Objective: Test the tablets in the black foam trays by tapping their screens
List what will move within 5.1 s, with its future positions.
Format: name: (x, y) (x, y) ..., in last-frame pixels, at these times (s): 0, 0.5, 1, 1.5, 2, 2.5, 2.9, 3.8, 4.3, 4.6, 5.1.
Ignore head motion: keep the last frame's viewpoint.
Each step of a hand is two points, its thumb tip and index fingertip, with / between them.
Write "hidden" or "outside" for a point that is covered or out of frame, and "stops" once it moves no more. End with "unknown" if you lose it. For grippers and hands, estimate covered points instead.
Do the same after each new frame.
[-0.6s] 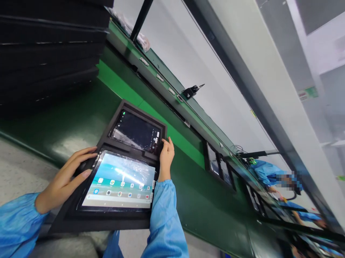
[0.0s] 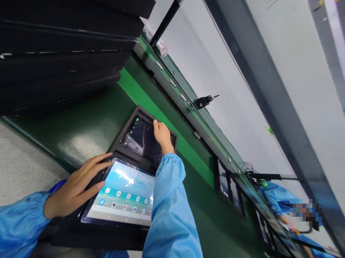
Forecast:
black foam tray with tablets: (129, 172) (136, 170) (136, 170) (136, 170) (134, 170) (132, 169) (132, 168) (133, 169) (133, 169) (134, 168) (131, 167)
tablet with teal wallpaper: (143, 139) (148, 139) (148, 142) (150, 142) (148, 142) stops
left hand: (100, 180)/(113, 161) (102, 192)/(115, 164) (96, 219)/(103, 222) (137, 189)/(142, 184) (104, 144)/(113, 135) (105, 144)/(115, 138) (104, 143)/(113, 138) (104, 143)/(114, 140) (105, 143)/(114, 141) (105, 144)/(114, 142) (108, 145)/(114, 145)
right hand: (154, 119)/(151, 129) (168, 115)/(163, 129) (173, 124)/(165, 130) (170, 123)/(161, 126) (174, 136)/(173, 131) (169, 151)/(177, 144) (170, 151)/(178, 146) (171, 150)/(175, 146) (174, 154)/(174, 150) (172, 156)/(167, 153) (137, 151)/(133, 143)

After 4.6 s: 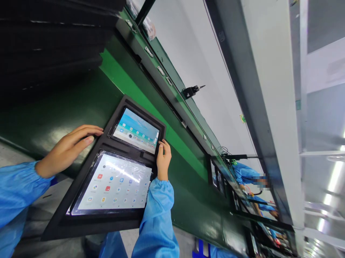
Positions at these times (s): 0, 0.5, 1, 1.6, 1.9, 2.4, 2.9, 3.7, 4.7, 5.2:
black foam tray with tablets: (125, 158) (122, 157) (125, 158) (124, 158) (123, 160) (123, 160) (119, 158) (117, 159) (116, 156) (119, 160)
left hand: (92, 137)/(102, 134) (96, 138)/(103, 137) (97, 150)/(106, 150) (97, 161)/(109, 160) (96, 158)/(108, 155) (99, 142)/(103, 128) (113, 129)/(112, 117) (78, 187)/(101, 175) (75, 150)/(85, 135) (118, 112)/(118, 105)
right hand: (161, 145)/(157, 142) (128, 142)/(123, 134) (157, 126)/(153, 125) (131, 180)/(153, 158) (148, 148)/(146, 141) (159, 151)/(167, 145) (145, 187)/(159, 172) (138, 196)/(159, 177) (138, 196)/(158, 177) (162, 149)/(169, 142)

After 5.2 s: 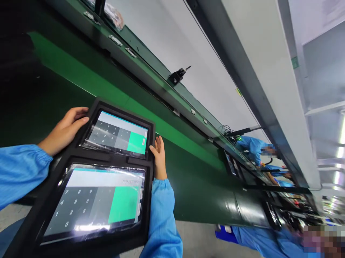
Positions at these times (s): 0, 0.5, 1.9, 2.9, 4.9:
black foam tray with tablets: (105, 168) (124, 138) hidden (77, 172) (185, 161)
left hand: (87, 117)/(88, 109) (94, 112)/(95, 104) (99, 122)/(108, 110) (102, 121)/(108, 123) (157, 114)/(153, 117)

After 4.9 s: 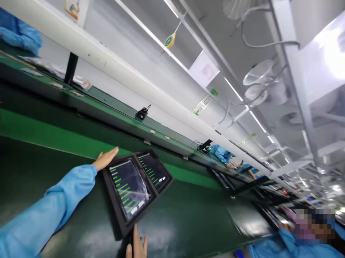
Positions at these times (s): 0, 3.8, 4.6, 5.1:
black foam tray with tablets: (139, 183) (177, 113) stops
film-covered tablet with colorful wallpaper: hidden hidden (105, 180) (91, 184)

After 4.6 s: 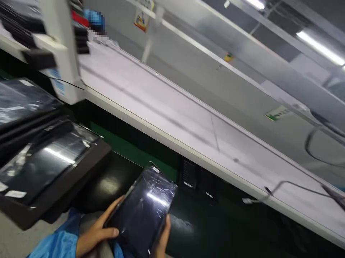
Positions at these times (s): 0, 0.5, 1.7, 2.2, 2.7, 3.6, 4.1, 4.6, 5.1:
film-covered tablet with colorful wallpaper: (143, 211) (137, 194) (135, 196) (134, 191) (127, 188) (126, 192) stops
left hand: (116, 230)/(124, 197) (119, 195)/(122, 186) (124, 185)/(124, 185) (126, 210)/(127, 206) (93, 199)/(92, 199) (106, 193)/(104, 190) (105, 191)/(104, 187) (105, 186)/(104, 184) (109, 178)/(108, 173)
right hand: (163, 211)/(152, 204) (152, 204)/(148, 202) (152, 192)/(152, 191) unknown

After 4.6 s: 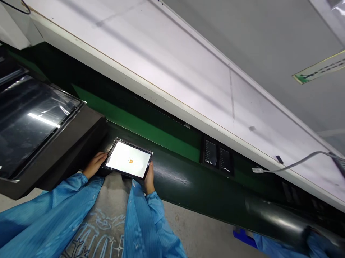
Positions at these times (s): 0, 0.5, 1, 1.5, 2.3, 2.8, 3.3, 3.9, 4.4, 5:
left hand: (109, 155)/(108, 154) (112, 148)/(110, 144) (116, 147)/(115, 143) (118, 148)/(116, 143) (115, 147)/(114, 144) (115, 149)/(114, 146) (113, 152)/(112, 149) (112, 153)/(111, 151) (112, 155)/(111, 151) (114, 157)/(112, 151)
right hand: (150, 163)/(148, 158) (146, 168)/(149, 158) (142, 170)/(149, 158) (143, 170)/(149, 159) (142, 171)/(149, 159) (148, 168)/(150, 162) (148, 167)/(149, 162) (148, 167)/(148, 163) (133, 173)/(148, 159) (147, 165)/(145, 164)

